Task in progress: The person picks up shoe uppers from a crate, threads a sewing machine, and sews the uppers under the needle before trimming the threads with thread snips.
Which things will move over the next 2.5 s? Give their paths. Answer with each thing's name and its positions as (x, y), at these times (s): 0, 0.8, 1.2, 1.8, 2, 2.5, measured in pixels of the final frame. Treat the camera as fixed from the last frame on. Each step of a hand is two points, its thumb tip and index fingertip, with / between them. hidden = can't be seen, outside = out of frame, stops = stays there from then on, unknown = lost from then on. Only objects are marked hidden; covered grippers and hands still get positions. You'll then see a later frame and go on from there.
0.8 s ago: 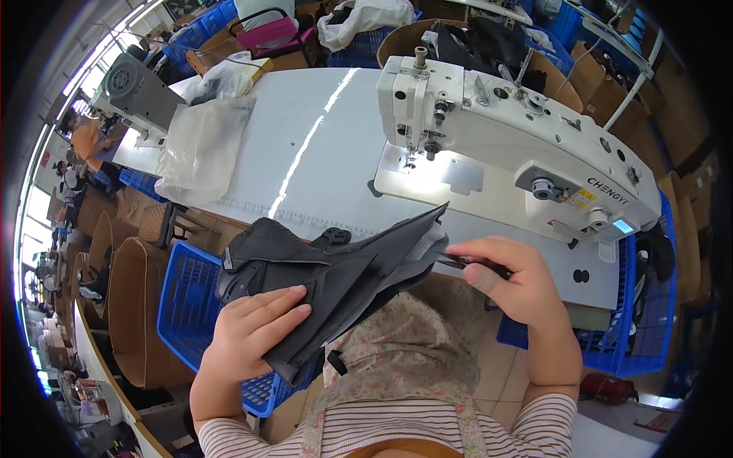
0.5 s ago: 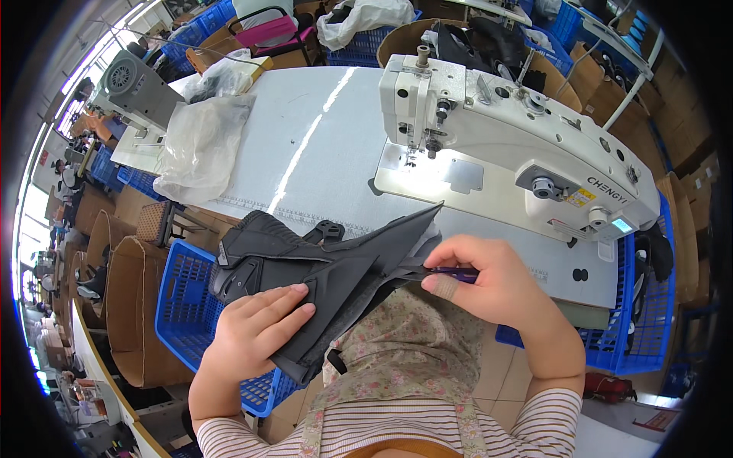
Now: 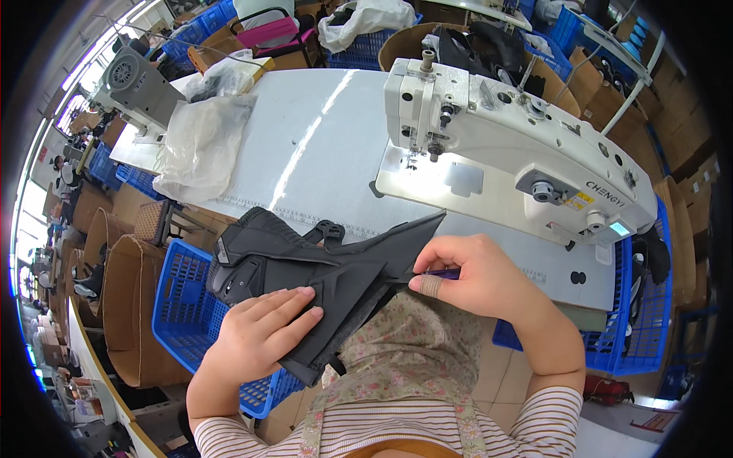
black shoe upper: (321, 281) (292, 260) (225, 217) (278, 61) outside (484, 39)
dark thread snips: (431, 276) (464, 216) (475, 224) stops
left hand: (304, 344)/(315, 309) (248, 334)/(226, 294) (178, 280)/(161, 253) (228, 51)/(234, 48) outside (368, 56)/(364, 61)
right hand: (414, 286)/(424, 275) (459, 219)/(459, 220) (473, 227)/(479, 219) stops

